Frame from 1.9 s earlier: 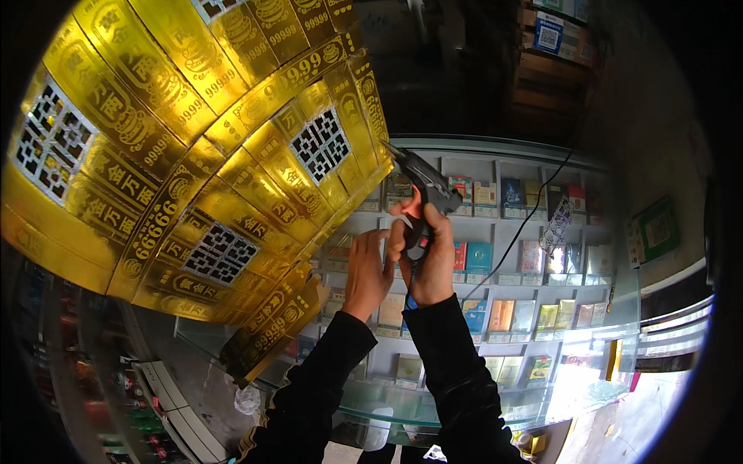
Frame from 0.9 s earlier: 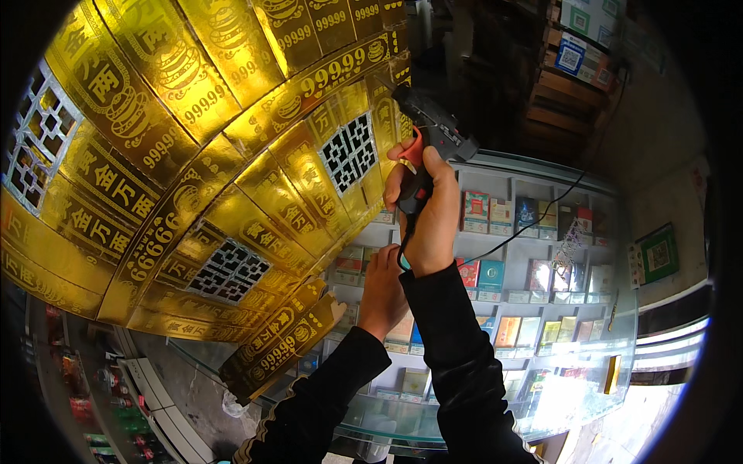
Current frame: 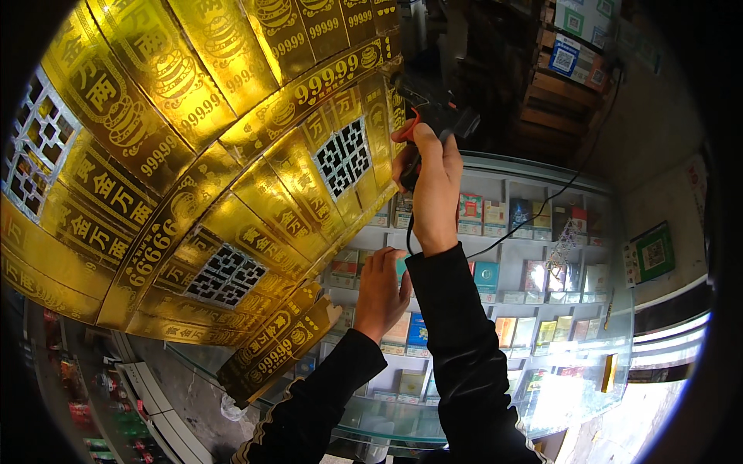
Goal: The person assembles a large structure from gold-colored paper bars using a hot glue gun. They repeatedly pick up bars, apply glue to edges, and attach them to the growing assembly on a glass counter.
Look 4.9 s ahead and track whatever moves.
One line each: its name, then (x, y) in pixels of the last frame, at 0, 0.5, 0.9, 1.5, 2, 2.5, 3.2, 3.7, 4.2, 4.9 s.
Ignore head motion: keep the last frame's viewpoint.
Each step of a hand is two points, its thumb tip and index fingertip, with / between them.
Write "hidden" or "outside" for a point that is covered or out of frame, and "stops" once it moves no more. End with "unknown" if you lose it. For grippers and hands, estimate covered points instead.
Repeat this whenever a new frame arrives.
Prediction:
black hot glue gun with red trigger: (435, 123) (390, 121) (437, 115) (404, 117) (379, 160) (348, 166) (434, 110) (432, 103) (398, 132) (578, 249)
right hand: (426, 125)/(408, 132) (373, 157)/(399, 140) (414, 127)/(410, 133) (384, 151)/(396, 140) (381, 179)/(360, 192) (341, 210)/(360, 185) (410, 119)/(404, 122) (405, 117)/(405, 118) (369, 163)/(380, 148) (578, 258)/(556, 246)

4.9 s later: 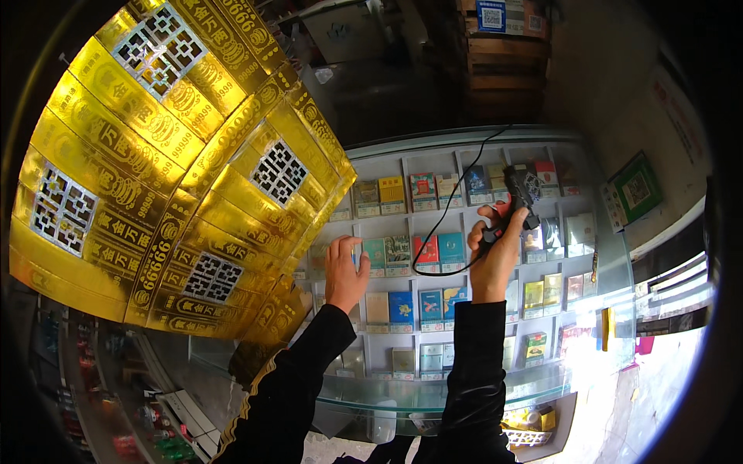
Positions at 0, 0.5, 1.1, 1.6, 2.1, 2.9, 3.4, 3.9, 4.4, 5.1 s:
black hot glue gun with red trigger: (514, 201) (525, 233) (544, 239) (530, 235) (528, 249) (555, 266) stops
left hand: (361, 255)/(357, 242) (359, 253)/(355, 242) (358, 253)/(355, 243) (363, 250)/(358, 241) (366, 250)/(360, 242) (361, 243)/(356, 234) (374, 263)/(364, 248) (385, 263)/(370, 245) (404, 356)/(376, 321) (391, 411)/(369, 378)
right hand: (527, 211)/(501, 204) (512, 248)/(510, 227) (545, 243)/(519, 237) (517, 239)/(508, 229) (517, 241)/(508, 240) (498, 363)/(494, 361) (499, 296)/(531, 270) (523, 287)/(537, 264) (480, 378)/(505, 351) (475, 383)/(508, 356)

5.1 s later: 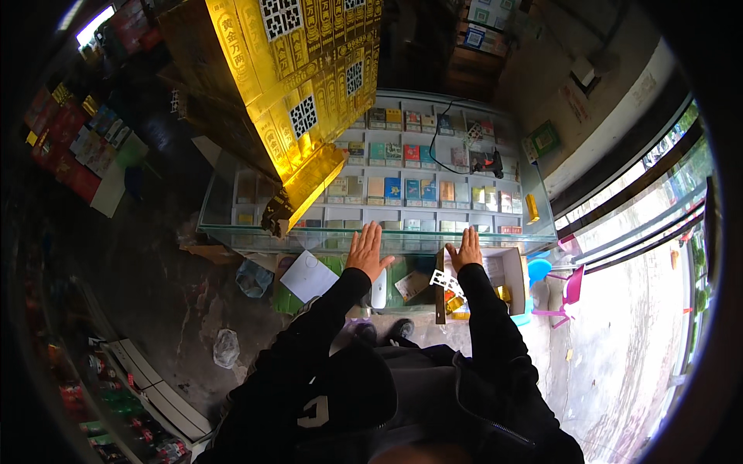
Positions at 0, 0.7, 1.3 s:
left hand: (392, 257)/(377, 226) (384, 218)/(383, 212) (466, 346)/(464, 342)
right hand: (446, 246)/(466, 228) (444, 250)/(463, 229) (478, 347)/(475, 347)

